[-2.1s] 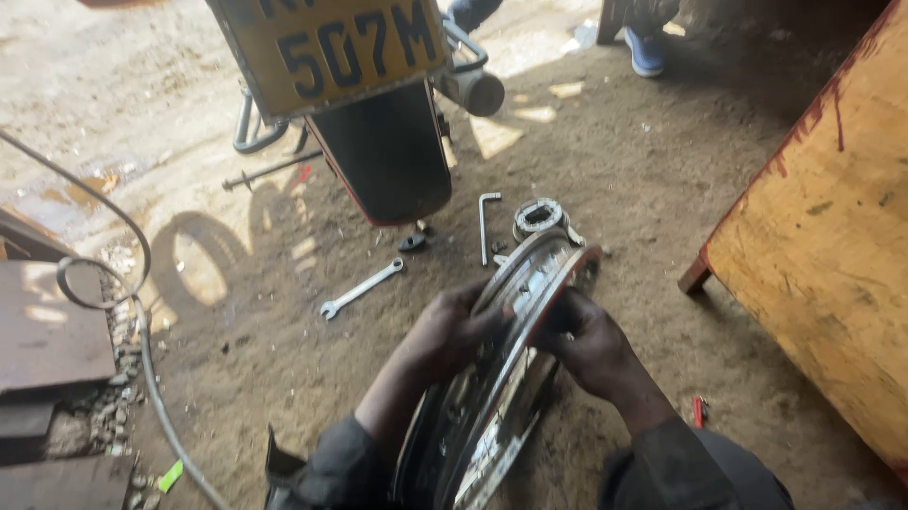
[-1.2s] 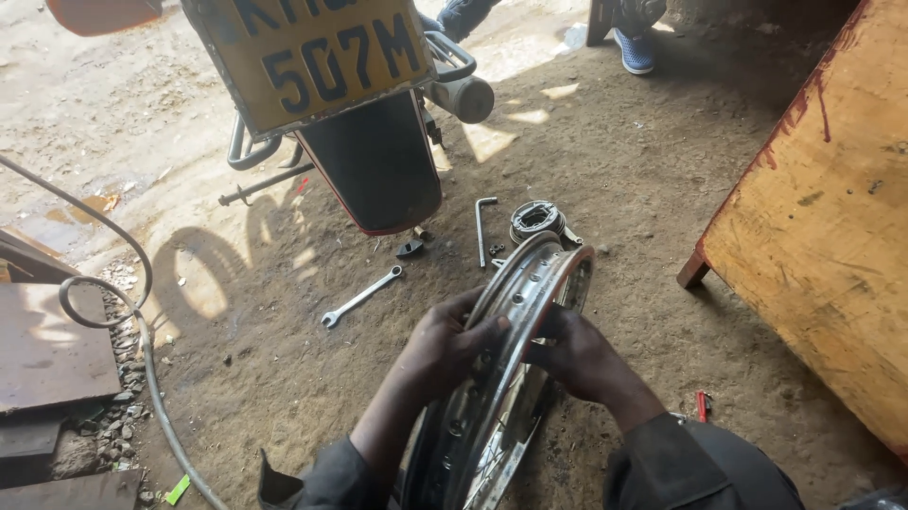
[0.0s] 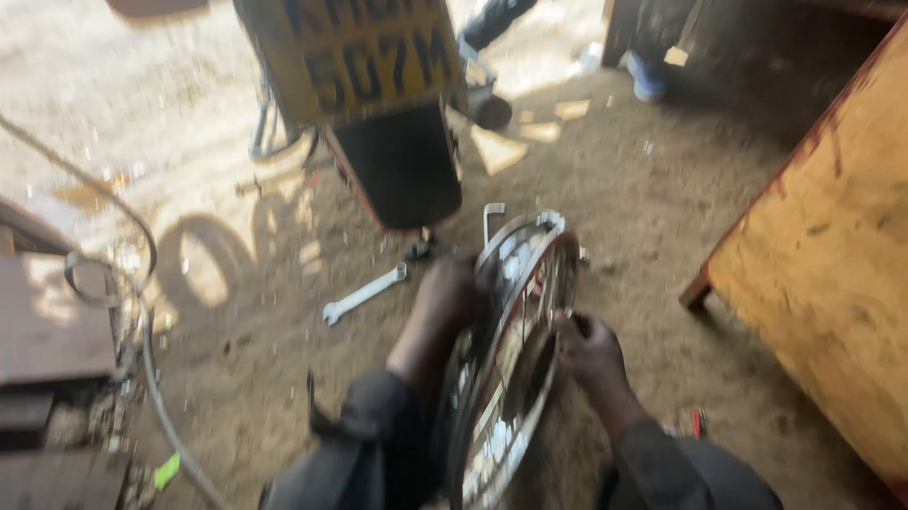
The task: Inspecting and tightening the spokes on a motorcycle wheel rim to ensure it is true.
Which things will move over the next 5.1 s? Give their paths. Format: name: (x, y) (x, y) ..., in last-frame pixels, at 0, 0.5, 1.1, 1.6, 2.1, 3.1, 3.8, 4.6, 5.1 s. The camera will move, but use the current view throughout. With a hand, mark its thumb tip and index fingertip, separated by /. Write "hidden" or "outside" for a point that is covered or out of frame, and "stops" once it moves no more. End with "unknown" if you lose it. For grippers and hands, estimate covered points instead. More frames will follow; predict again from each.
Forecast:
chrome spoked motorcycle wheel rim: (511, 361) (520, 372) (553, 338) (530, 340) (530, 340) (535, 353) (538, 355) (537, 358) (538, 337)
small metal spoke wrench: (566, 316) (592, 314) (625, 311) (520, 324) hidden hidden hidden hidden (620, 295)
left hand: (494, 270)/(485, 273) (535, 280)/(517, 289) (529, 271)/(508, 288) (495, 285)/(478, 301) (500, 287)/(478, 308) (521, 299)/(507, 286) (524, 322)/(513, 307) (534, 319)/(528, 301) (540, 289)/(543, 285)
right hand: (551, 313)/(561, 322) (579, 335)/(584, 356) (605, 301)/(623, 303) (488, 334)/(510, 313) (492, 333)/(515, 304) (519, 337)/(511, 326) (506, 370)/(505, 351) (510, 361)/(506, 341) (638, 293)/(609, 295)

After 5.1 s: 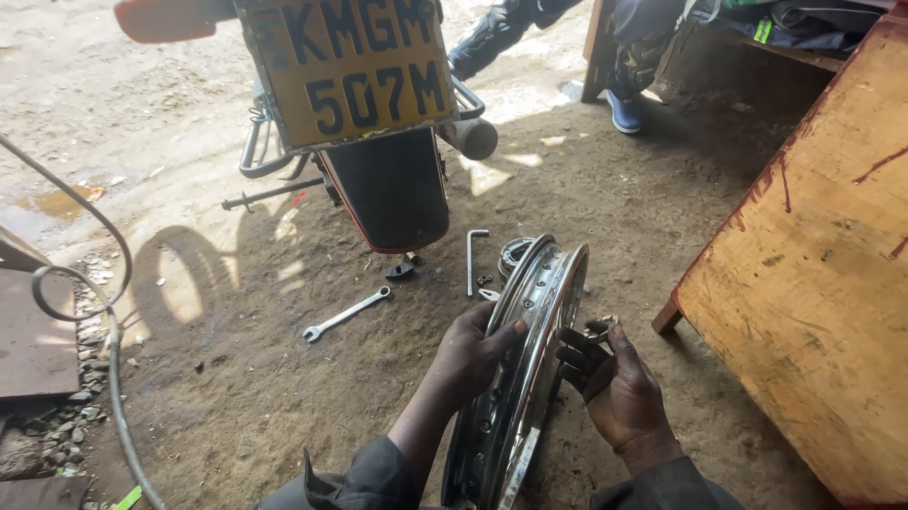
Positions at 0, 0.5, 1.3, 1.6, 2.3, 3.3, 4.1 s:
chrome spoked motorcycle wheel rim: (522, 371) (533, 353) (554, 375) (550, 367) (534, 343) (516, 334) (525, 346)
small metal spoke wrench: (602, 329) (634, 318) (677, 303) (711, 201) (610, 308) hidden hidden
left hand: (524, 322)/(527, 318) (545, 305)/(537, 321) (571, 310)/(562, 304) (578, 302)/(567, 297) (559, 267)/(548, 270) (527, 273)/(521, 269) (549, 274)/(544, 273)
right hand: (619, 326)/(590, 328) outside (661, 300)/(668, 314) (706, 197)/(686, 233) (600, 318)/(604, 324) (499, 320)/(507, 314) (545, 315)/(538, 297)

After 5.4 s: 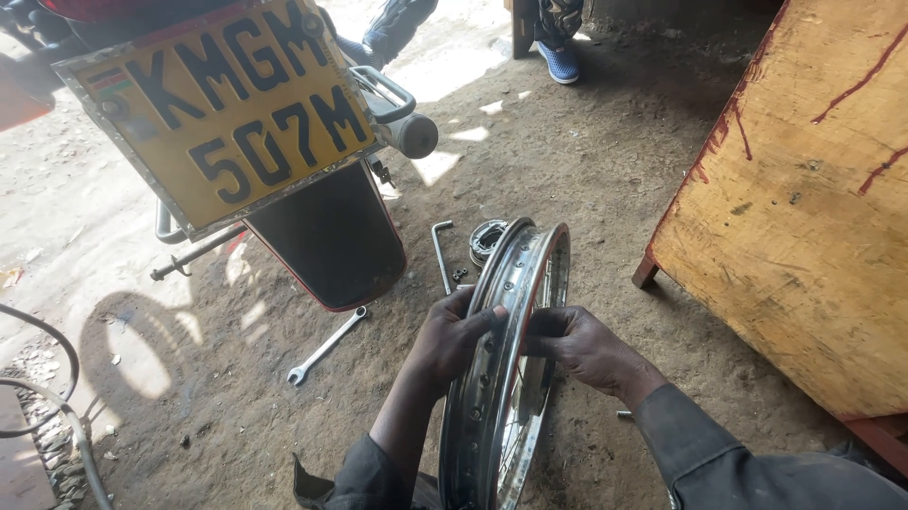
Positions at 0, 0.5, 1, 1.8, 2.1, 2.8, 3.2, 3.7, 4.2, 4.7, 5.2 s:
chrome spoked motorcycle wheel rim: (504, 363) (503, 374) (491, 379) (495, 377) (497, 382) (494, 388) (506, 379) (504, 379) (498, 385) (499, 386) (491, 381)
left hand: (518, 312)/(512, 293) (509, 331)/(504, 305) (483, 306)/(478, 289) (492, 308)/(483, 290) (500, 315)/(490, 296) (499, 334)/(486, 313) (507, 303)/(514, 286) (504, 314)/(512, 296) (495, 316)/(496, 277) (492, 315)/(472, 282) (489, 316)/(483, 283)
right hand: (504, 342)/(500, 336) (504, 369)/(495, 344) (514, 347)/(504, 330) (500, 337)/(487, 324) (488, 341)/(485, 326) (513, 336)/(494, 336) (541, 318)/(534, 316) (520, 326)/(514, 314) (516, 322)/(514, 313) (516, 321)/(516, 309) (510, 303)/(496, 292)

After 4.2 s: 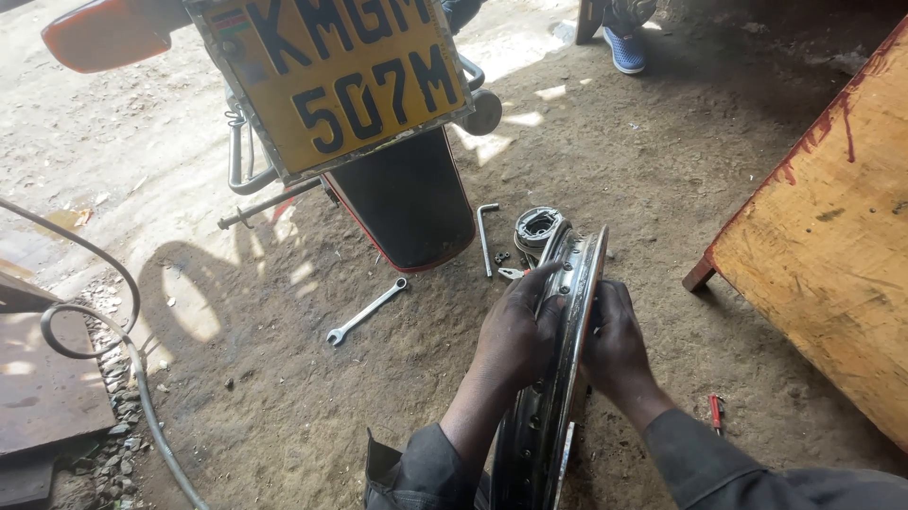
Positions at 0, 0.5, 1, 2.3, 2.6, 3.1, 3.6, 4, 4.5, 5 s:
chrome spoked motorcycle wheel rim: (550, 366) (551, 367) (542, 362) (552, 365) (560, 378) (584, 337) (577, 335) (578, 332) (572, 333) (569, 326)
left hand: (558, 296)/(561, 259) (553, 296)/(532, 263) (550, 296)/(542, 265) (567, 287)/(555, 287) (563, 290)/(558, 305) (561, 350)/(555, 358) (594, 266)/(576, 266) (586, 257)/(583, 261) (581, 262)/(577, 260) (580, 299)/(566, 273)
right hand: (573, 307)/(570, 299) (574, 305)/(573, 294) (570, 287)/(555, 275) (575, 318)/(563, 313) (585, 329)/(565, 328) (580, 364)/(581, 366) (591, 332)/(586, 334) (626, 309)/(599, 313) (627, 290)/(601, 309) (589, 315)/(574, 302)

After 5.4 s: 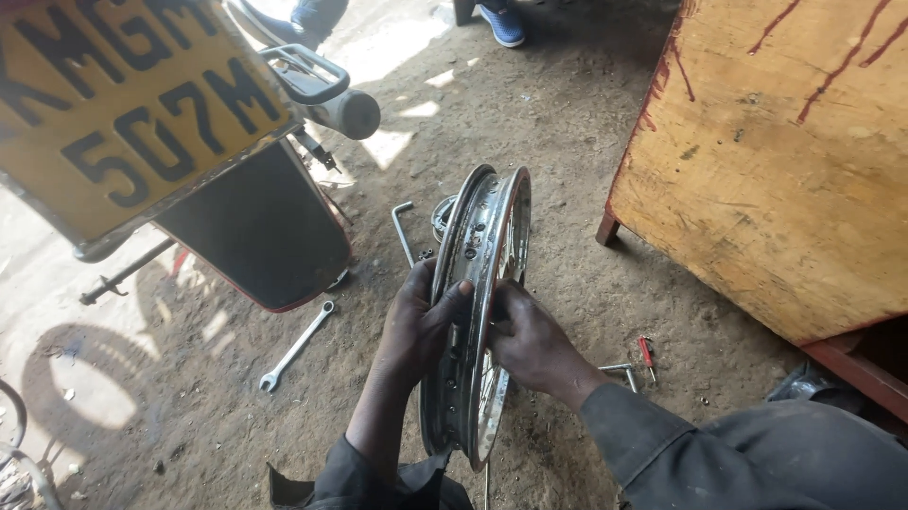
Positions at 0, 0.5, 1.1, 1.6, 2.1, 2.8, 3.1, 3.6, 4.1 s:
chrome spoked motorcycle wheel rim: (478, 315) (470, 314) (460, 319) (452, 325) (450, 321) (454, 320) (451, 320) (448, 327) (461, 336)
left hand: (474, 280)/(460, 261) (463, 269)/(450, 256) (450, 280)/(438, 265) (434, 290)/(429, 300) (419, 288)/(412, 313) (430, 301)/(427, 295) (425, 302)/(418, 290) (426, 322)/(420, 318) (438, 351)/(433, 344)
right hand: (476, 328)/(468, 312) (470, 315)/(468, 297) (458, 319)/(454, 299) (436, 339)/(439, 326) (437, 339)/(443, 323) (429, 327)/(426, 315) (433, 321)/(426, 312) (439, 350)/(430, 345) (442, 369)/(435, 361)

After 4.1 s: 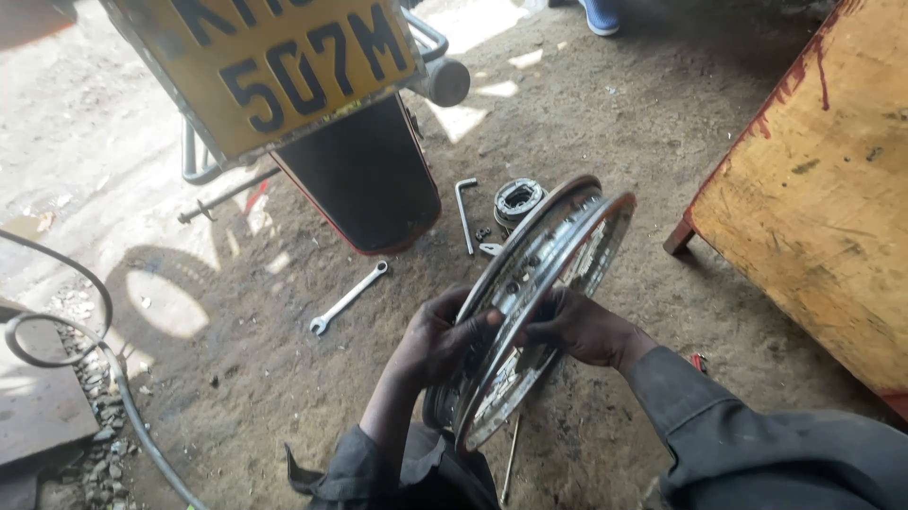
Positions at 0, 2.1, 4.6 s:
chrome spoked motorcycle wheel rim: (528, 312) (547, 288) (547, 288)
left hand: (509, 320)/(501, 314) (433, 370)/(447, 364) (762, 373)/(799, 325)
right hand: (505, 340)/(499, 331) (821, 224)/(801, 187) unknown

